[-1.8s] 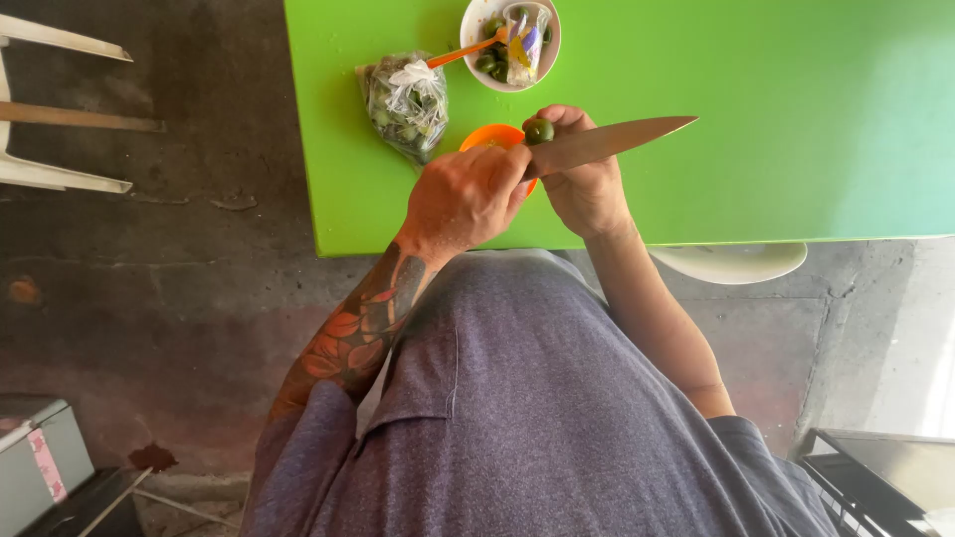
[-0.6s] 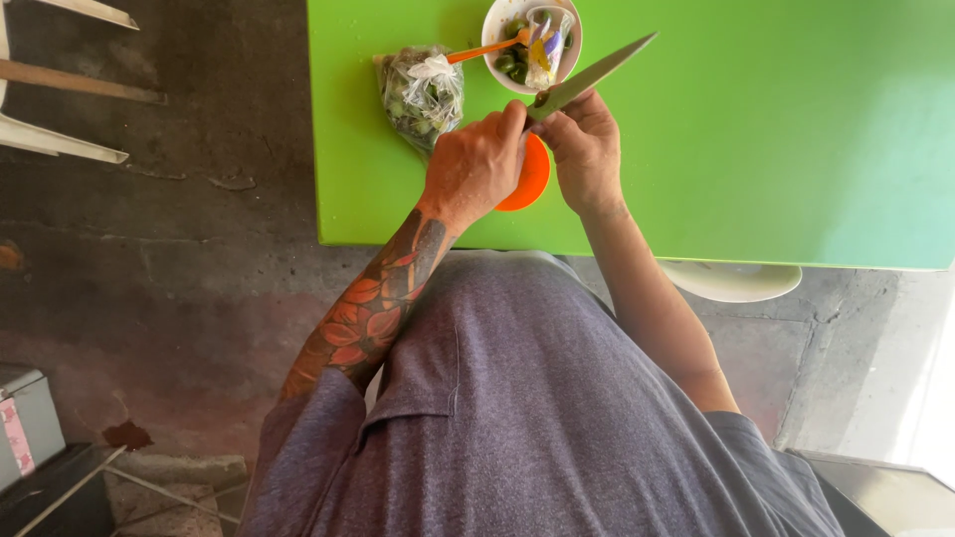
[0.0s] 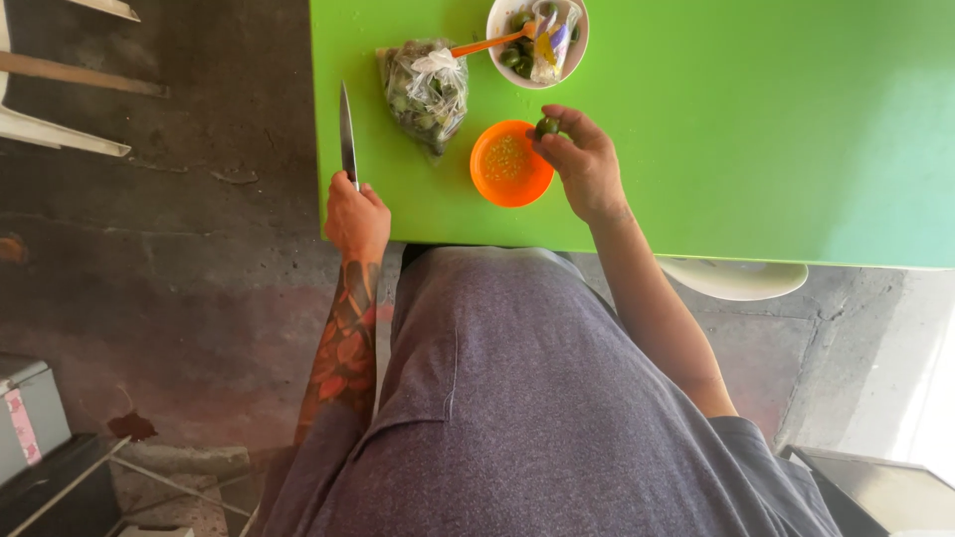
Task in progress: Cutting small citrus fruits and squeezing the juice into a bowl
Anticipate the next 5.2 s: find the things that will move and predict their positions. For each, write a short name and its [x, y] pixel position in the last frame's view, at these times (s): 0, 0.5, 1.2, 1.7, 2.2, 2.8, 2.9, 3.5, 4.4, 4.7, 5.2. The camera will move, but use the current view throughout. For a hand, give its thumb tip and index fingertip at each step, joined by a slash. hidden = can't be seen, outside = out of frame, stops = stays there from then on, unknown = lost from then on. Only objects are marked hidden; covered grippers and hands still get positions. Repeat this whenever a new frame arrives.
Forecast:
small green citrus fruit: [546, 127] [505, 169] [504, 156] hidden hidden [502, 155] [500, 154] [508, 64] hidden hidden hidden
left hand: [363, 187]/[346, 175] [500, 189]/[502, 155] [502, 170]/[498, 155] [505, 170]/[494, 162] [513, 158]/[496, 164] [496, 158]/[498, 149] [499, 158]/[492, 152] [510, 70]/[496, 73] [428, 94]/[427, 91] [419, 90]/[408, 94] [463, 124]/[455, 96]
right hand: [545, 138]/[545, 112] [511, 170]/[513, 163] [560, 146]/[571, 132] [565, 173]/[598, 126] [567, 173]/[598, 125] [566, 173]/[598, 126] [567, 173]/[599, 127] [569, 173]/[600, 128] [569, 150]/[583, 133] [467, 118]/[464, 101] [457, 115]/[449, 101]

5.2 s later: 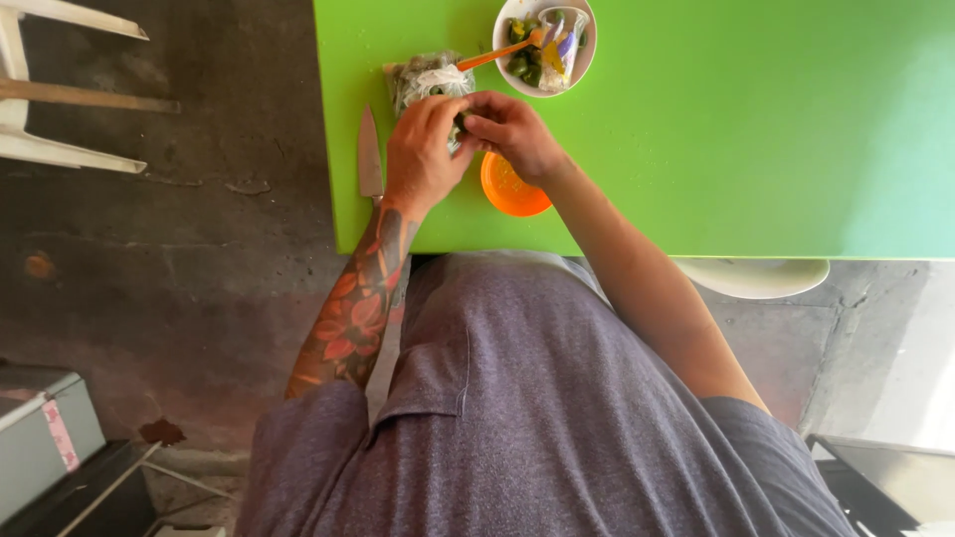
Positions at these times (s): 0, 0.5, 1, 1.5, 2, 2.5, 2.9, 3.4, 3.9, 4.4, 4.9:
blue-handled kitchen knife: [370, 179] [367, 180] [541, 164] [607, 182] [513, 176] [461, 167] [368, 174] stops
small green citrus fruit: [461, 121] [536, 147] [547, 152] [559, 156] [564, 142] [536, 145] [527, 174] [524, 170] hidden hidden hidden
left hand: [472, 132]/[463, 105] [375, 208]/[363, 187] [513, 196]/[502, 178] [547, 197]/[552, 184] [477, 200]/[476, 192] [466, 192]/[452, 179] [384, 200]/[369, 193] [521, 180]/[524, 156] [513, 170]/[503, 165] [526, 166]/[511, 163] [518, 161]/[507, 160]
right hand: [466, 124]/[457, 110] [546, 163]/[537, 124] [552, 170]/[555, 135] [559, 182]/[568, 147] [566, 162]/[575, 136] [530, 161]/[542, 131] [524, 187]/[526, 165] [537, 165]/[527, 165] [573, 179]/[603, 144] stops

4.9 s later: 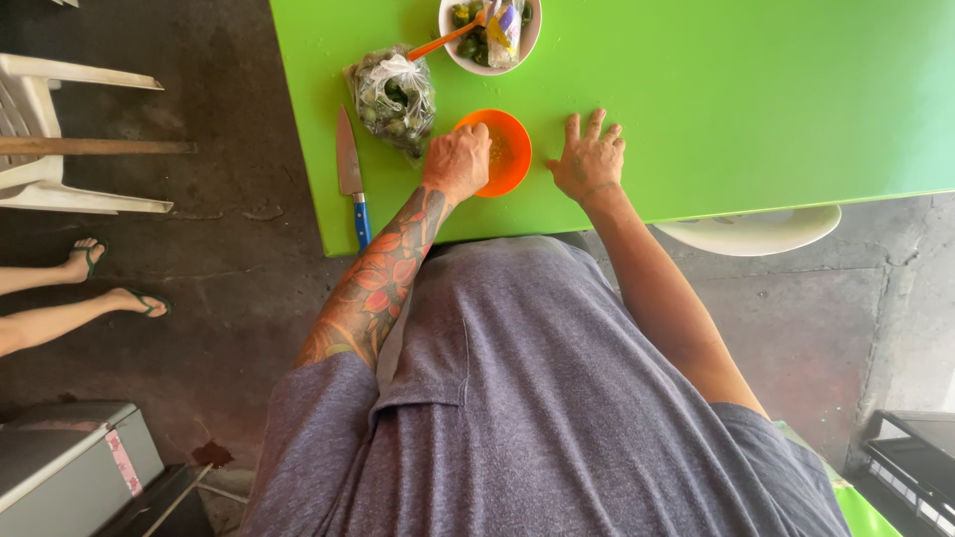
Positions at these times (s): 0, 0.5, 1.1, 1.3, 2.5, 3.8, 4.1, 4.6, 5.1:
blue-handled kitchen knife: [352, 180] [352, 180] [352, 180] [352, 180] [352, 180] [352, 180] [352, 180] [354, 179] [488, 125]
small green citrus fruit: hidden hidden hidden hidden hidden hidden [412, 119] [492, 115] [497, 107]
left hand: [490, 147]/[479, 148] [482, 157]/[477, 151] [490, 160]/[478, 167] [487, 160]/[480, 162] [378, 112]/[377, 122] [423, 126]/[401, 111] [417, 133]/[398, 110] [369, 214]/[354, 199] [460, 158]/[455, 143]
right hand: [547, 162]/[576, 115] [546, 163]/[577, 116] [548, 162]/[579, 115] [548, 162]/[579, 116] [424, 108]/[413, 110] [435, 127]/[425, 127] [415, 130]/[414, 121] [499, 131]/[486, 95] [511, 121]/[508, 97]

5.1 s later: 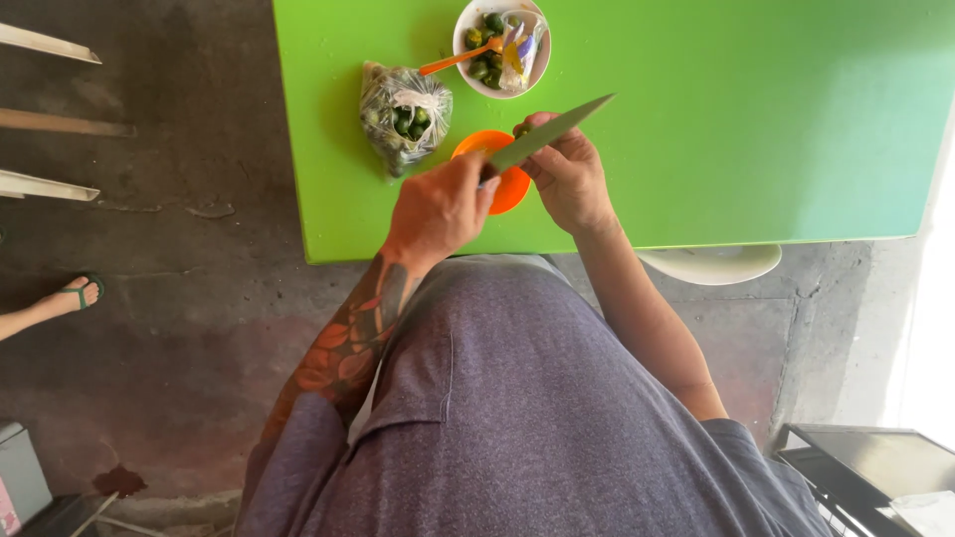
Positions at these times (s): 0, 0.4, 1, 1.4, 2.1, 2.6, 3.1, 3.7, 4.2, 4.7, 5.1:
blue-handled kitchen knife: [521, 148] [556, 145] [530, 136] [339, 162] [354, 185] stops
small green citrus fruit: [521, 131] [534, 136] [510, 141] [530, 150] [498, 178] hidden hidden [480, 168] hidden hidden hidden
left hand: [490, 177]/[485, 162] [515, 175]/[515, 156] [487, 166]/[489, 157] [351, 192]/[335, 184] [497, 193]/[496, 162] [478, 185]/[471, 177] [488, 172]/[474, 174] [473, 174]/[474, 168] [491, 185]/[478, 186] [463, 47]/[463, 44] [407, 122]/[405, 117]
right hand: [533, 145]/[532, 122] [534, 148]/[538, 128] [509, 153]/[514, 137] [525, 161]/[531, 134] [501, 173]/[495, 176] [549, 182]/[576, 145] [540, 188]/[575, 144] stops

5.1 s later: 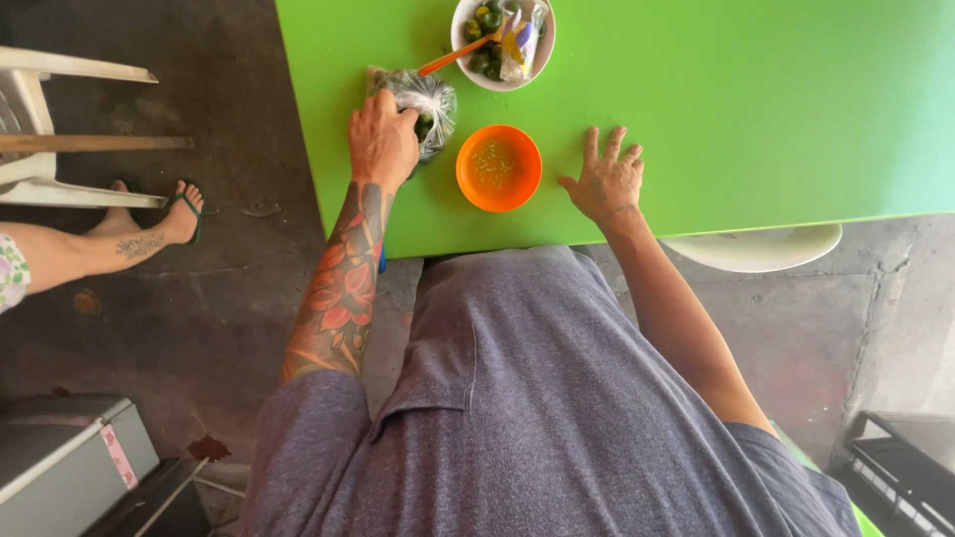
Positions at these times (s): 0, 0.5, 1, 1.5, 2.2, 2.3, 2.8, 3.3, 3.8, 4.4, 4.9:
blue-handled kitchen knife: [380, 261] [380, 261] [380, 261] [380, 261] [380, 261] [380, 261] [380, 261] [358, 166] [532, 162] [510, 162] [494, 164]
small green citrus fruit: hidden hidden hidden hidden [420, 115] [443, 130] [513, 135] [523, 138] [517, 141] [518, 136] [508, 133]
left hand: [414, 121]/[412, 115] [416, 111]/[406, 78] [405, 108]/[409, 107] [428, 116]/[417, 111] [419, 125]/[406, 113] [453, 136]/[443, 110] [421, 160]/[403, 146] [366, 200]/[354, 182] [501, 189]/[496, 167] [472, 183]/[474, 171] [463, 188]/[458, 172]
right hand: [558, 179]/[594, 128] [560, 179]/[596, 128] [559, 179]/[596, 129] [559, 180]/[595, 128] [556, 159]/[570, 131] [532, 148]/[534, 121] [523, 151]/[513, 118] [531, 153]/[527, 123] [521, 163]/[526, 128] [525, 152]/[528, 122] [512, 154]/[519, 121]

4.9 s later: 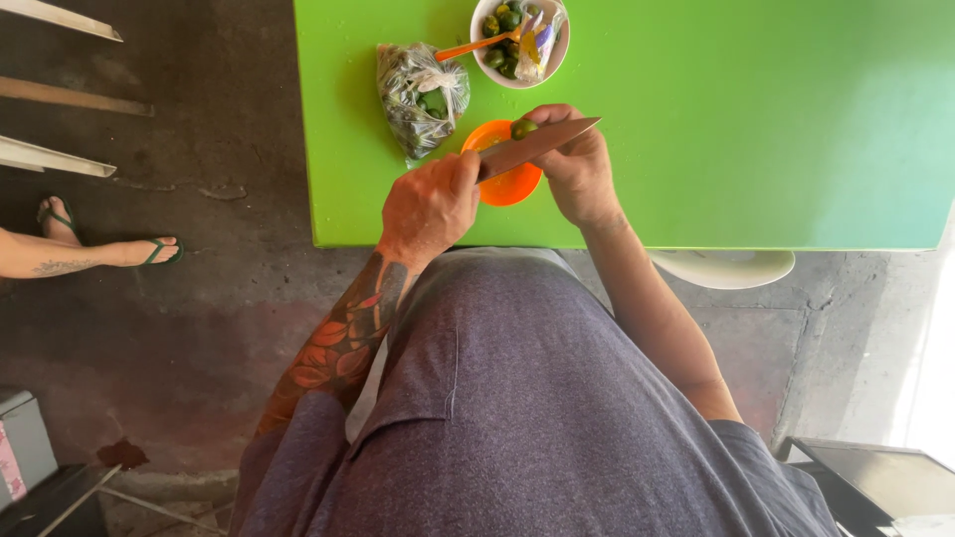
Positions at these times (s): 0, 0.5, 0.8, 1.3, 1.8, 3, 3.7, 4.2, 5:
blue-handled kitchen knife: [509, 155] [510, 144] [511, 130] [346, 168] [355, 174] stops
small green citrus fruit: [524, 128] [513, 126] [497, 134] [523, 143] [492, 162] hidden hidden [486, 157] hidden
left hand: [473, 177]/[471, 160] [473, 169]/[472, 152] [477, 163]/[474, 147] [355, 192]/[341, 177] [491, 182]/[492, 146] [497, 162]/[485, 161] [490, 152]/[481, 166] [474, 162]/[483, 152] [499, 155]/[479, 168]
right hand: [526, 149]/[535, 119] [511, 146]/[523, 119] [492, 155]/[509, 128] [516, 158]/[523, 128] [492, 163]/[492, 151] [553, 176]/[588, 127] stops

